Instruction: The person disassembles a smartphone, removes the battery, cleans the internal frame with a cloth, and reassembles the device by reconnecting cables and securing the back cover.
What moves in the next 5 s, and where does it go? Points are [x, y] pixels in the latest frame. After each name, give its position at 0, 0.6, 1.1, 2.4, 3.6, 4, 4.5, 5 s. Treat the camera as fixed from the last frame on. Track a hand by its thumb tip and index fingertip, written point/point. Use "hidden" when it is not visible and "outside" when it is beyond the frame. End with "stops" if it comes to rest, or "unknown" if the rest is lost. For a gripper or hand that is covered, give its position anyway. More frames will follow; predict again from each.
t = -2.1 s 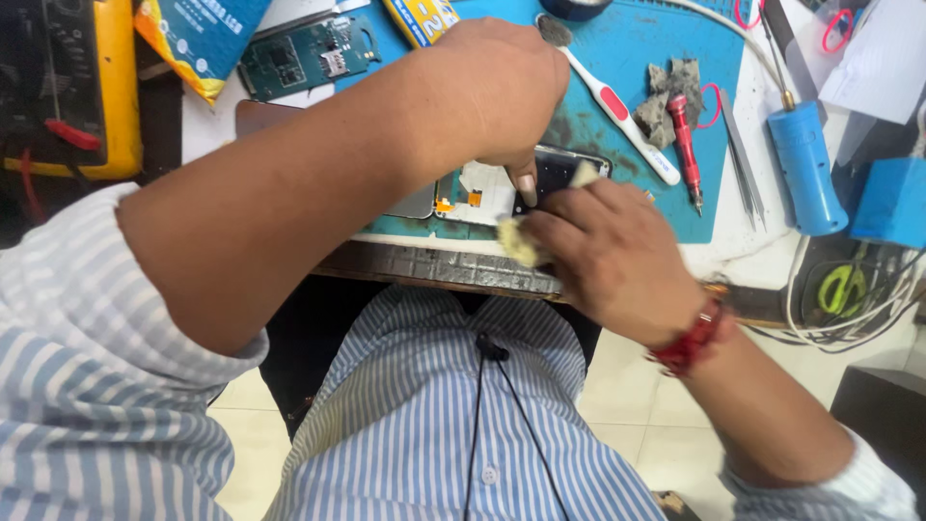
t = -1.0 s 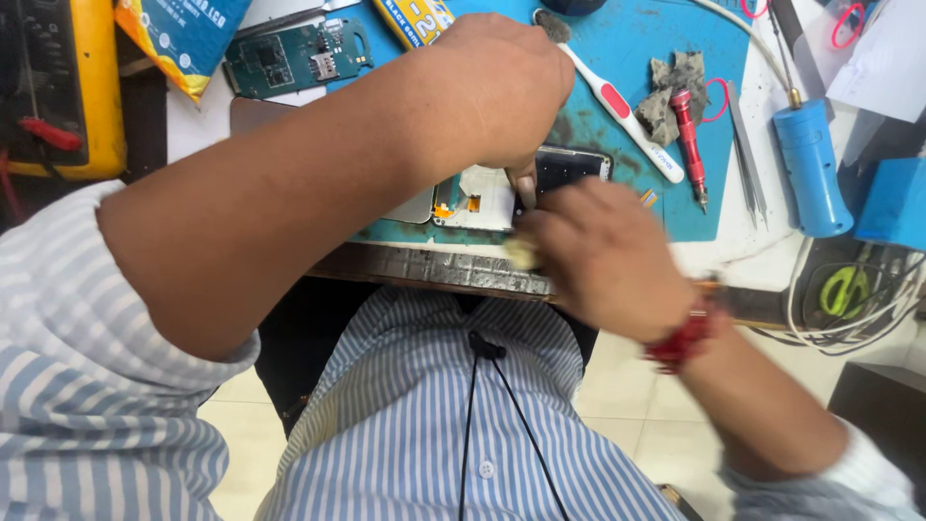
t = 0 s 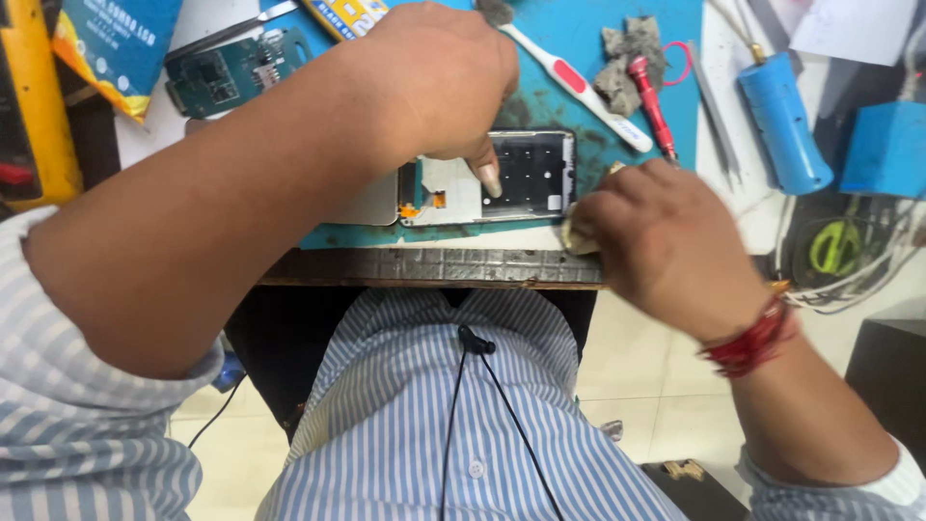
smartphone body frame: [488, 178] [488, 181] [483, 99] [468, 62] [517, 44] [519, 41] [518, 43] [515, 47]
silver-backed replacement display: [369, 203] [369, 203] [186, 164] [391, 251] [433, 245] stops
pale yellow cleaning cloth: [582, 229] [838, 130] stops
left hand: [483, 184]/[463, 117] [474, 198]/[468, 128] [462, 98]/[444, 56] [438, 72]/[408, 46] [489, 65]/[484, 41] stops
right hand: [607, 230]/[592, 212] [724, 128]/[728, 126] unknown

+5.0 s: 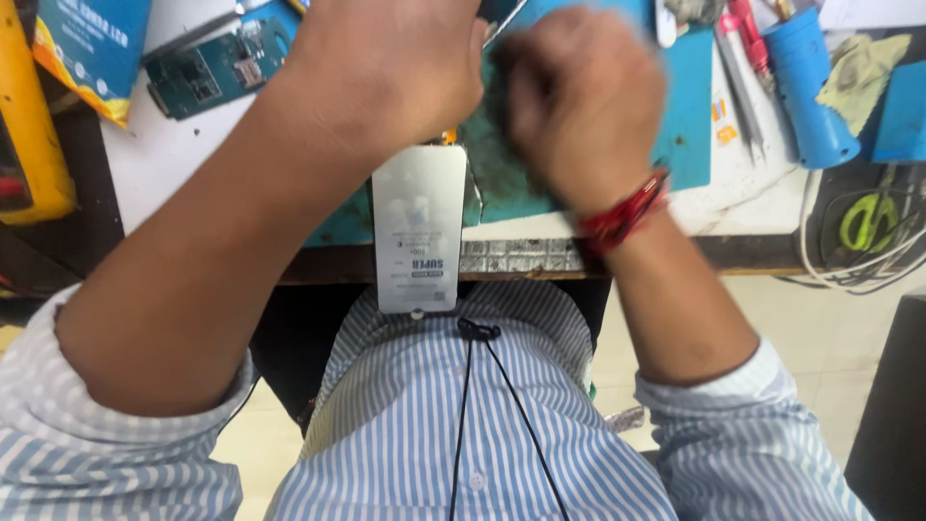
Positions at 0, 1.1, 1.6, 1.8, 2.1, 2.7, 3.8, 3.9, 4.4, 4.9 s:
smartphone body frame: [498, 14] [501, 18] [502, 20] [505, 21] [503, 19] [506, 19] [505, 24] [506, 24] [503, 28] [520, 1]
pink utility knife: hidden [591, 25] [590, 28] [590, 29] [590, 30] [590, 32] [582, 40] [584, 40] [575, 46] [554, 74]
left hand: [477, 39]/[464, 17] [462, 51]/[466, 22] [462, 57]/[467, 27] [464, 61]/[468, 29] [462, 68]/[465, 35] [461, 70]/[468, 33] [465, 65]/[472, 32] [465, 64]/[471, 32] [464, 57]/[470, 33] [490, 39]/[479, 6]
right hand: [521, 53]/[498, 38] [563, 4]/outside [565, 4]/[580, 1] unknown

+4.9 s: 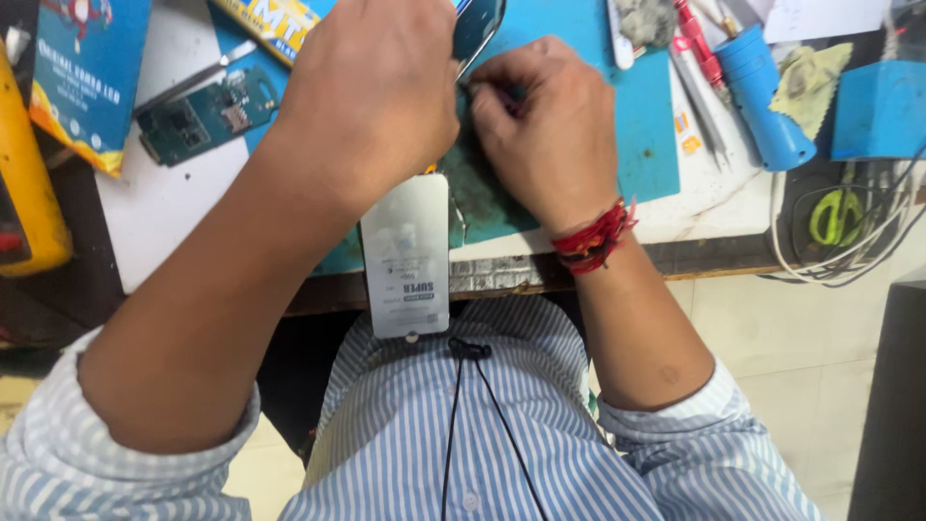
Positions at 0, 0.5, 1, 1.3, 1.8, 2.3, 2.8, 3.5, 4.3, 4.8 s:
smartphone body frame: [472, 38] [483, 27] [486, 23] [484, 23] [488, 25] [488, 26] [488, 26] [490, 26] [484, 29] [481, 30]
silver-backed replacement display: [407, 256] [417, 246] stops
left hand: [448, 75]/[433, 46] [466, 61]/[434, 53] stops
right hand: [483, 86]/[482, 77] [485, 92]/[486, 81] [489, 96]/[492, 87] [489, 97]/[491, 90] [488, 101]/[487, 93] [488, 105]/[490, 96] [488, 106]/[490, 99] [489, 106]/[491, 100] [484, 107]/[487, 104] [478, 111]/[483, 104]

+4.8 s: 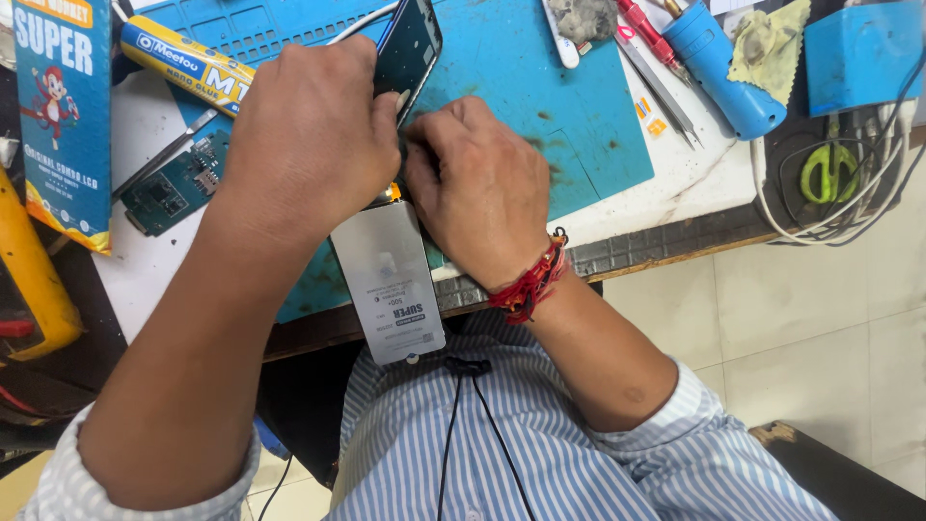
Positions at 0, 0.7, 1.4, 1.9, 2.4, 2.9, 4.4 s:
smartphone body frame: [402, 67] [406, 72] [385, 75] [312, 145] [413, 249] [439, 261] [442, 263]
silver-backed replacement display: [388, 284] [390, 284] [387, 273] [532, 169] [499, 136] [531, 96] [531, 96]
pink utility knife: hidden hidden [453, 212] [546, 84] [512, 154] [484, 212] [469, 197]
left hand: [390, 100]/[357, 96] [393, 100]/[359, 98] [388, 84]/[351, 96] [288, 139]/[288, 93] [379, 278]/[384, 245] [433, 327]/[432, 281] [438, 326]/[441, 282]
right hand: [412, 149]/[417, 140] [413, 162]/[411, 147] [401, 231]/[421, 185] [496, 158]/[496, 121] [463, 78]/[441, 6] [448, 188]/[440, 172] [433, 185]/[430, 170]

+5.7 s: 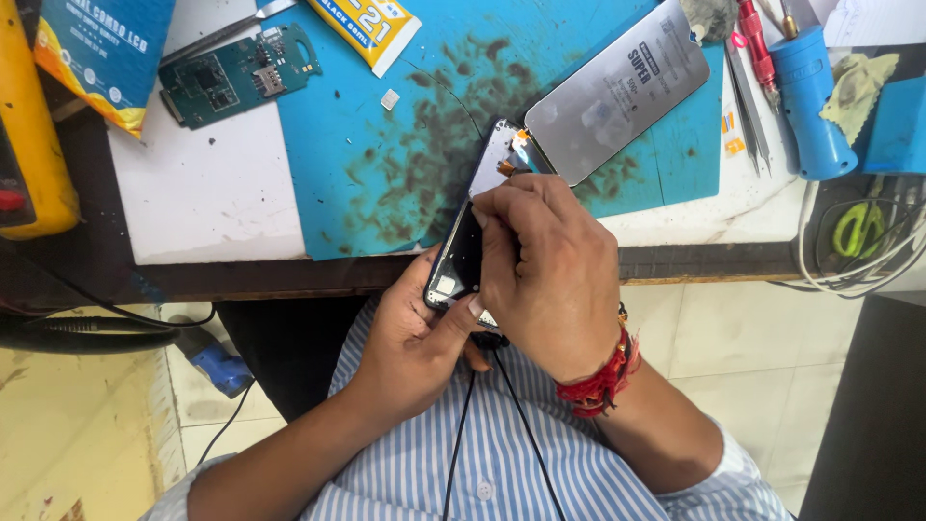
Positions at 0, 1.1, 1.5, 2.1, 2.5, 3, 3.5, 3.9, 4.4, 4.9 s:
smartphone body frame: [473, 220] [480, 223] [478, 223] [494, 218] [476, 220] [476, 221] [476, 220] [474, 219] [485, 211] [483, 209]
right hand: [492, 217]/[488, 206] [499, 223]/[497, 217] [494, 222]/[495, 218] [458, 270]/[447, 255] [487, 228]/[486, 209] [485, 234]/[483, 216] [483, 235]/[483, 218] [479, 239]/[475, 218] [486, 250]/[479, 228] [479, 246]/[467, 226]

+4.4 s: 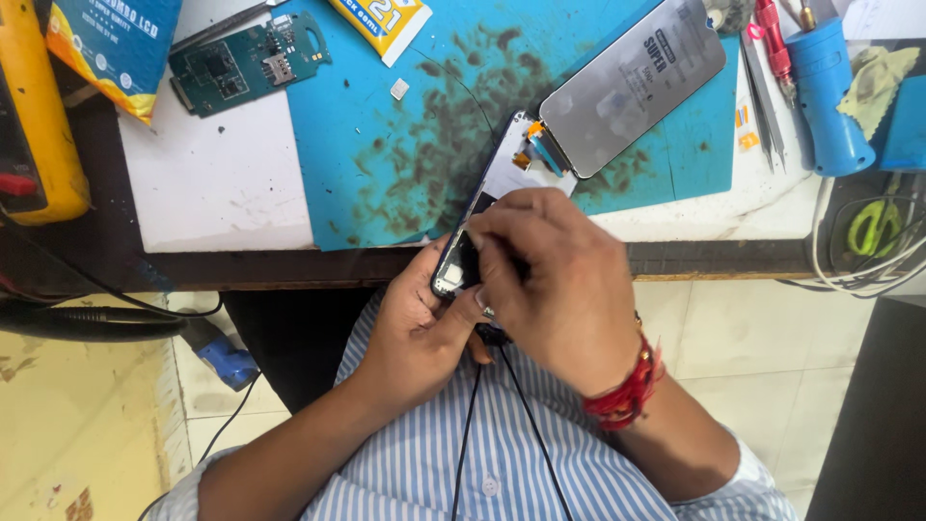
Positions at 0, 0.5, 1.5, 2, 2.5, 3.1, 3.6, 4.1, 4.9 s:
smartphone body frame: [495, 203] [492, 200] [505, 205] [509, 204] [510, 214] [471, 184] [442, 154] stops
silver-backed replacement display: [632, 85] [632, 85] [632, 85] [632, 85] [632, 85] [632, 85] [638, 115] [620, 130] [620, 130]
pale yellow cleaning cloth: [875, 85] [875, 85] [875, 85] [875, 85] [875, 85] [875, 85] [875, 85] [885, 82] [482, 75]
pink utility knife: hidden hidden hidden hidden hidden [762, 116] [754, 140] [754, 140] hidden
left hand: [488, 288]/[490, 231] [485, 289]/[490, 232] [487, 293]/[485, 231] [483, 302]/[482, 228] [492, 292]/[495, 243] [447, 256]/[430, 198] [376, 204]/[307, 117] [509, 288]/[484, 241] [508, 258]/[489, 180]
right hand: [496, 241]/[490, 219] [490, 236]/[478, 216] [480, 274]/[466, 253] [467, 297]/[453, 275] [506, 254]/[497, 242] [727, 113]/[744, 82] [543, 141]/[584, 47] [907, 75]/[894, 86] [511, 102]/[494, 85]

